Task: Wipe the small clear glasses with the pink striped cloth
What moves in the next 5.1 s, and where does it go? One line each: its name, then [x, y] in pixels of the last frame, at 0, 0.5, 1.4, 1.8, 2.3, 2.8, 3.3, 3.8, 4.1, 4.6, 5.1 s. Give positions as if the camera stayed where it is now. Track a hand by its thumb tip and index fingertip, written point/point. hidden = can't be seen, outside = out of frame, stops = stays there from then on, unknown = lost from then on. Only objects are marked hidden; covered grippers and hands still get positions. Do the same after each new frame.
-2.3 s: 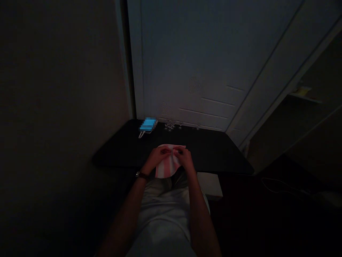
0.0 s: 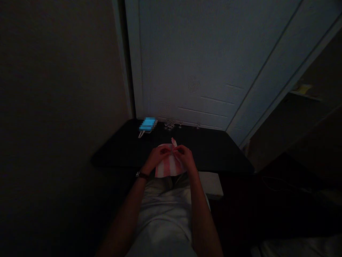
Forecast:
right hand: [176, 152]/[174, 151] [176, 153]/[174, 149] [176, 154]/[174, 150] [176, 153]/[174, 150] [176, 153]/[174, 150] [176, 153]/[174, 150] [184, 148]/[183, 149] [174, 150]/[174, 152] [173, 150]/[174, 150] [176, 150]/[175, 150] [176, 150]/[176, 152]

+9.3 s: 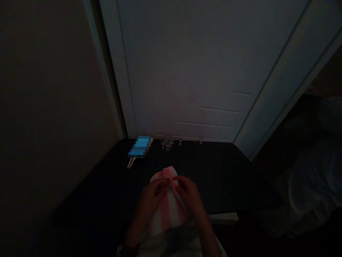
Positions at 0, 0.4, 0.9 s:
pink and white striped cloth: [167, 203] [168, 194] [170, 179]
left hand: [167, 189]/[169, 183] [167, 182]/[169, 178] [167, 174]/[170, 170]
right hand: [178, 187]/[173, 180] [177, 182]/[173, 175] [178, 171]/[173, 166]

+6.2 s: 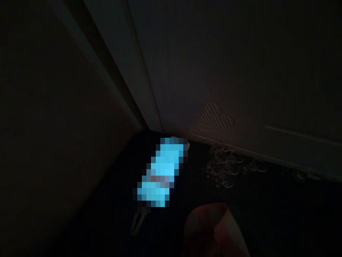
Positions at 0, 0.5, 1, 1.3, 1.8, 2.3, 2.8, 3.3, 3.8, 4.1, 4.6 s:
pink and white striped cloth: hidden hidden outside outside outside outside [236, 249] outside outside outside outside
small clear glass: hidden hidden hidden hidden [237, 252] [238, 249] [238, 246] [239, 244] [235, 243] [238, 241] hidden

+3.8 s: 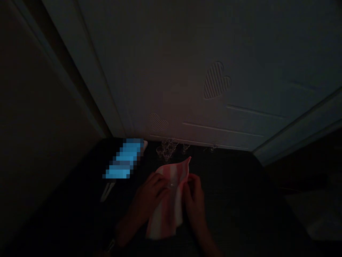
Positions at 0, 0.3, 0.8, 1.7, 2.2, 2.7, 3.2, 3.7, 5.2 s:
pink and white striped cloth: [169, 198] [170, 197] [167, 201] [168, 200] [168, 204] [169, 200] [170, 198] [169, 201] [167, 205]
small clear glass: [170, 186] [171, 184] hidden hidden hidden hidden [161, 188] [163, 185] [172, 187]
left hand: [166, 188]/[171, 186] [166, 187]/[172, 185] [165, 185]/[170, 175] [168, 188]/[172, 179] [167, 188]/[174, 180] [168, 189]/[172, 180] [166, 187]/[164, 179] [166, 188]/[168, 181] [168, 191]/[175, 178]
right hand: [187, 184]/[187, 178] [192, 184]/[189, 179] [181, 189]/[177, 179] [178, 190]/[176, 180] [178, 190]/[175, 181] [183, 187]/[177, 183] [186, 185]/[181, 181] [186, 186]/[180, 182] [180, 193]/[175, 184]

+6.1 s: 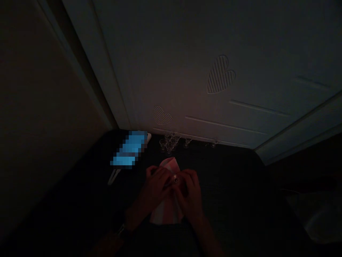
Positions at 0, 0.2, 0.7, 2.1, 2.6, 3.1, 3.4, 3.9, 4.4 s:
pink and white striped cloth: [168, 194] [168, 194] [169, 176] [169, 189] [166, 184] [165, 189] [166, 189] [172, 189] [172, 188]
left hand: [173, 184]/[172, 182] [172, 183]/[174, 182] [172, 181]/[176, 179] [172, 184]/[177, 175] [170, 185]/[177, 177] [171, 184]/[173, 176] [171, 183]/[172, 175] [174, 183]/[174, 171] [169, 181]/[172, 170]
right hand: [174, 187]/[176, 176] [177, 184]/[178, 174] [181, 180]/[180, 174] [180, 185]/[177, 177] [175, 187]/[177, 177] [173, 186]/[177, 173] [176, 181]/[176, 180] [184, 176]/[182, 180] [184, 176]/[180, 180]

